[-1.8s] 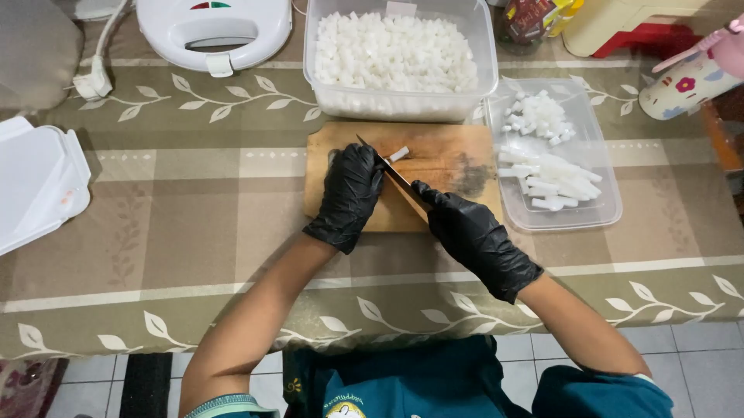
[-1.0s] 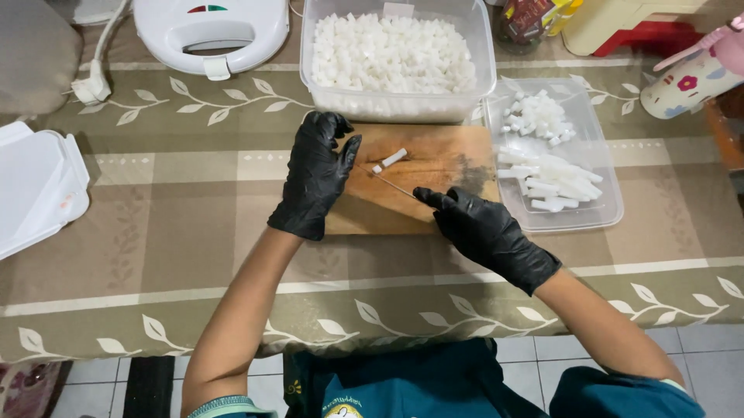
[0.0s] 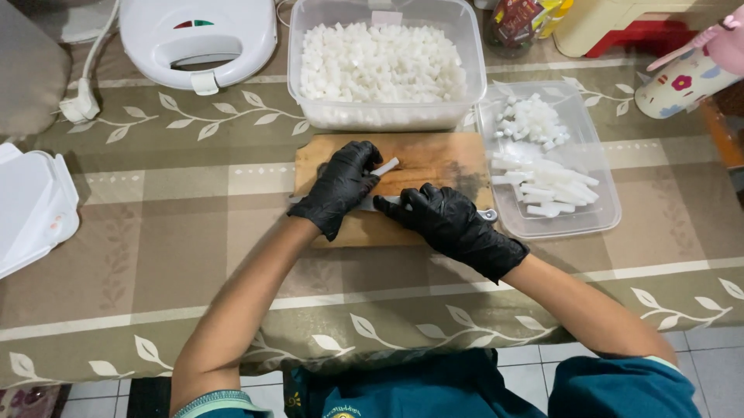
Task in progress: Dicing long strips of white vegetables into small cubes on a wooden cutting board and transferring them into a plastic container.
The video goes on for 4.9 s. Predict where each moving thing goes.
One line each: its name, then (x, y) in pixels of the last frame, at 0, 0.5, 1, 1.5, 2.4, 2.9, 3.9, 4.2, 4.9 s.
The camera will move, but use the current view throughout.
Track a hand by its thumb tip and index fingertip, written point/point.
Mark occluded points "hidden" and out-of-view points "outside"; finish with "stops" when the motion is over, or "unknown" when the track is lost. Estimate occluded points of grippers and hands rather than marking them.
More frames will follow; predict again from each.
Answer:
white vegetable strip: (385, 167) (385, 167) (385, 168) (378, 172) (376, 171) (374, 172) (551, 119) hidden hidden
left hand: (378, 174)/(381, 157) (391, 173)/(380, 155) (391, 170)/(381, 155) (384, 167)/(378, 163) (380, 167)/(376, 161) (380, 170)/(375, 159) (540, 131)/(551, 108) (571, 126)/(586, 108) (588, 96)/(581, 102)
right hand: (400, 218)/(387, 206) (396, 169)/(389, 137) (370, 168)/(370, 149) (377, 179)/(375, 153) (377, 181)/(370, 153) (372, 179)/(369, 154) (556, 132)/(565, 95) (590, 122)/(603, 98) (589, 120)/(592, 99)

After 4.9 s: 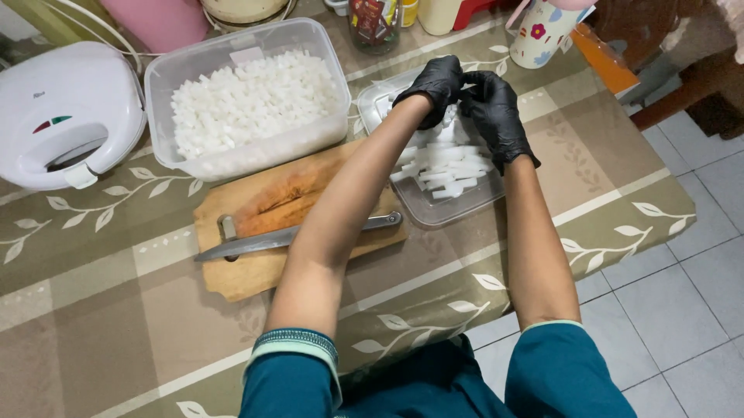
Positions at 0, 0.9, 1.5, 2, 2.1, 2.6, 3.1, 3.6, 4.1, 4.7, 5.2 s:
kitchen knife with dark handle: (296, 235) (296, 235) (296, 235) (296, 235) (296, 235) (296, 235) (302, 235) (311, 233) (336, 227) (348, 222) (355, 232)
white vegetable strip: hidden hidden hidden hidden hidden (296, 192) (281, 208) (277, 210) (250, 222) (278, 208) (278, 206)
left hand: (460, 75)/(458, 82) (429, 145)/(432, 135) (441, 157)/(434, 146) (426, 146)/(417, 147) (410, 152)/(404, 153) (289, 190)/(283, 191) (278, 205)/(267, 206) (272, 200)/(258, 200) (215, 178)/(199, 170) (285, 209)/(269, 198) (289, 207)/(276, 199)
right hand: (467, 98)/(461, 78) (441, 147)/(439, 137) (439, 148)/(438, 137) (448, 132)/(440, 129) (445, 131)/(440, 126) (354, 175)/(348, 166) (309, 250)/(304, 236) (306, 243)/(309, 225) (330, 236)/(311, 220) (338, 234)/(334, 216) (334, 244)/(330, 223)

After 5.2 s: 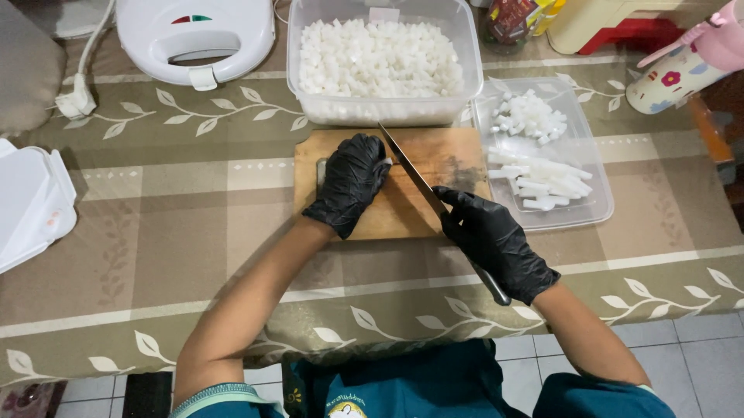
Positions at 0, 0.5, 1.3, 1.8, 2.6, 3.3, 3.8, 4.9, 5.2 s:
kitchen knife with dark handle: (442, 210) (439, 222) (427, 212) (434, 223) (425, 216) (430, 223) (422, 225) (420, 231) (417, 230)
left hand: (391, 167)/(381, 156) (385, 168)/(377, 156) (380, 169)/(371, 147) (381, 171)/(370, 153) (377, 171)/(370, 157) (373, 171)/(366, 160) (374, 169)/(368, 161) (371, 173)/(362, 154) (373, 172)/(364, 154)
right hand: (435, 213)/(435, 193) (432, 219)/(427, 195) (421, 209)/(418, 191) (430, 220)/(429, 202) (419, 216)/(415, 195) (425, 220)/(424, 202) (416, 221)/(414, 204) (413, 228)/(412, 208) (412, 229)/(406, 206)

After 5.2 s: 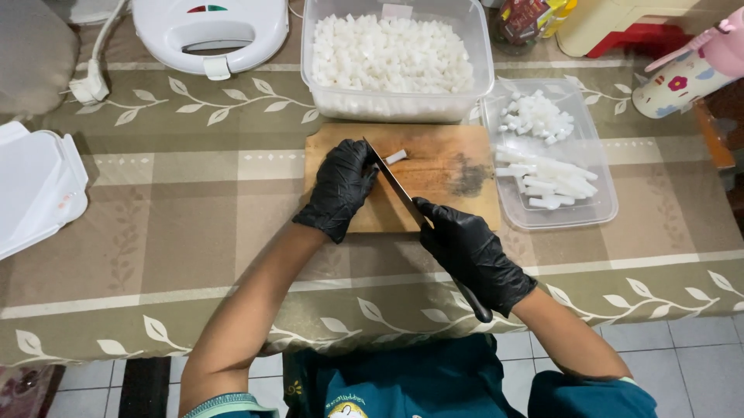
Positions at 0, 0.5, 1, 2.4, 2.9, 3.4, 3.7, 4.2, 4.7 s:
kitchen knife with dark handle: (424, 225) (416, 214) (426, 221) (397, 195) stops
right hand: (419, 223)/(415, 200) (412, 214)/(409, 189) (425, 220)/(421, 200) (395, 210)/(406, 198) (408, 174)/(399, 150) (394, 163)/(386, 141) (385, 169)/(381, 146) (380, 169)/(382, 147) (378, 164)/(381, 148)

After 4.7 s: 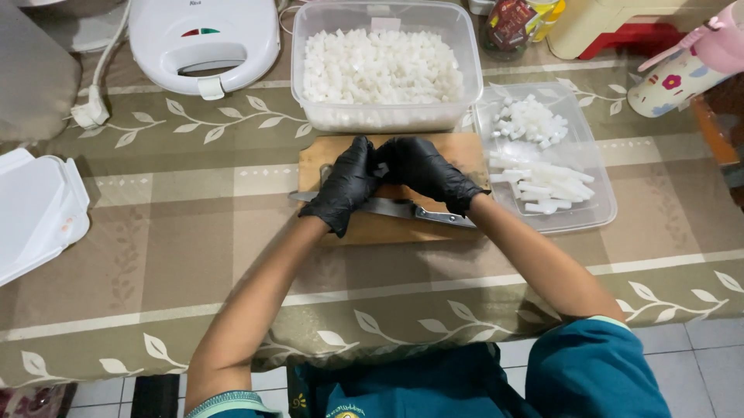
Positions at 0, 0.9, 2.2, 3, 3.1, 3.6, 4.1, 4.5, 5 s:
white vegetable strip: hidden hidden hidden hidden hidden hidden hidden (449, 153) (398, 172)
left hand: (384, 167)/(375, 158) (385, 164)/(379, 153) (550, 109)/(568, 102) (504, 164)/(513, 148) (502, 164)/(512, 149) (507, 158)/(515, 149) (508, 152)/(517, 140) (441, 156)/(440, 144) (402, 176)/(392, 169)
right hand: (371, 176)/(374, 160) (373, 170)/(377, 153) (570, 121)/(571, 101) (572, 115)/(571, 104) (575, 117)/(573, 105) (570, 118)/(569, 107) (568, 120)/(567, 107) (569, 114)/(568, 106) (443, 198)/(433, 177)

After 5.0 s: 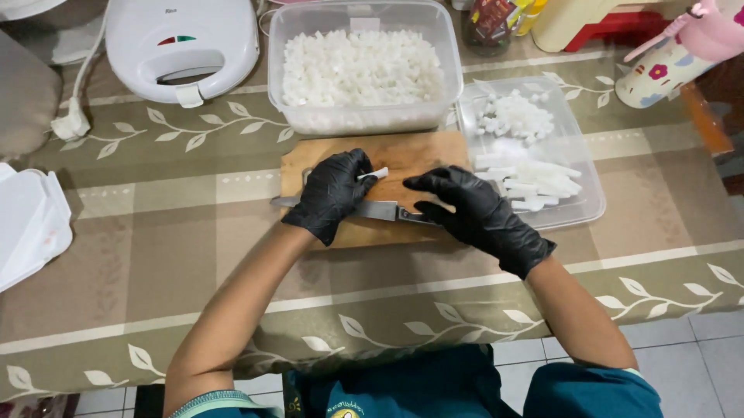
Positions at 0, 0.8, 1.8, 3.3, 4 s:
kitchen knife with dark handle: (374, 210) (380, 209) (439, 213) (433, 223) (434, 226)
left hand: (378, 178)/(369, 171) (360, 155)/(349, 144) (376, 175)/(370, 158) (374, 174)/(364, 156) (369, 177)/(358, 158)
right hand: (414, 200)/(403, 179) (396, 221)/(391, 203) (434, 220)/(438, 209) (433, 236)/(424, 199) (435, 241)/(429, 204)

